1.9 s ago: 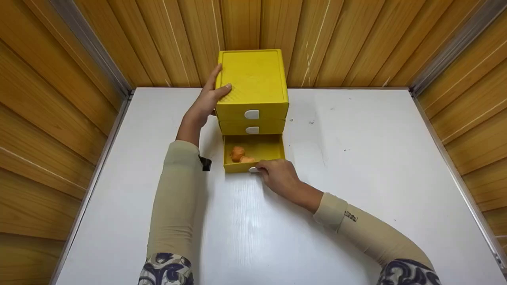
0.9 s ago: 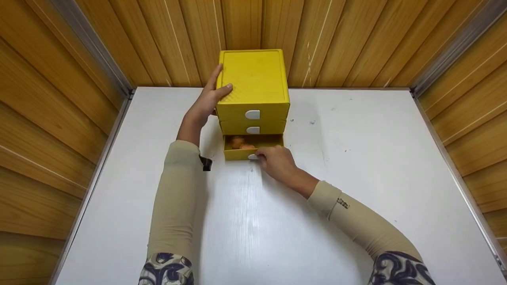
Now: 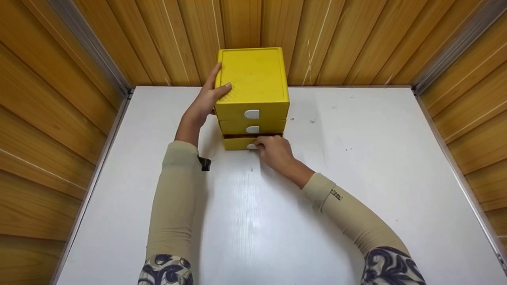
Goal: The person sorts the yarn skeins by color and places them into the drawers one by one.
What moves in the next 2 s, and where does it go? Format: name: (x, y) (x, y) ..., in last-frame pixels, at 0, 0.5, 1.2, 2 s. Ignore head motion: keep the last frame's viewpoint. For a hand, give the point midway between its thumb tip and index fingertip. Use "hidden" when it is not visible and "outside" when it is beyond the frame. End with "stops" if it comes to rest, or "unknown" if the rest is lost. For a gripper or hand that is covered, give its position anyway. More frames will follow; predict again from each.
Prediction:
right hand: (260, 148) (260, 145) (260, 144) (272, 150)

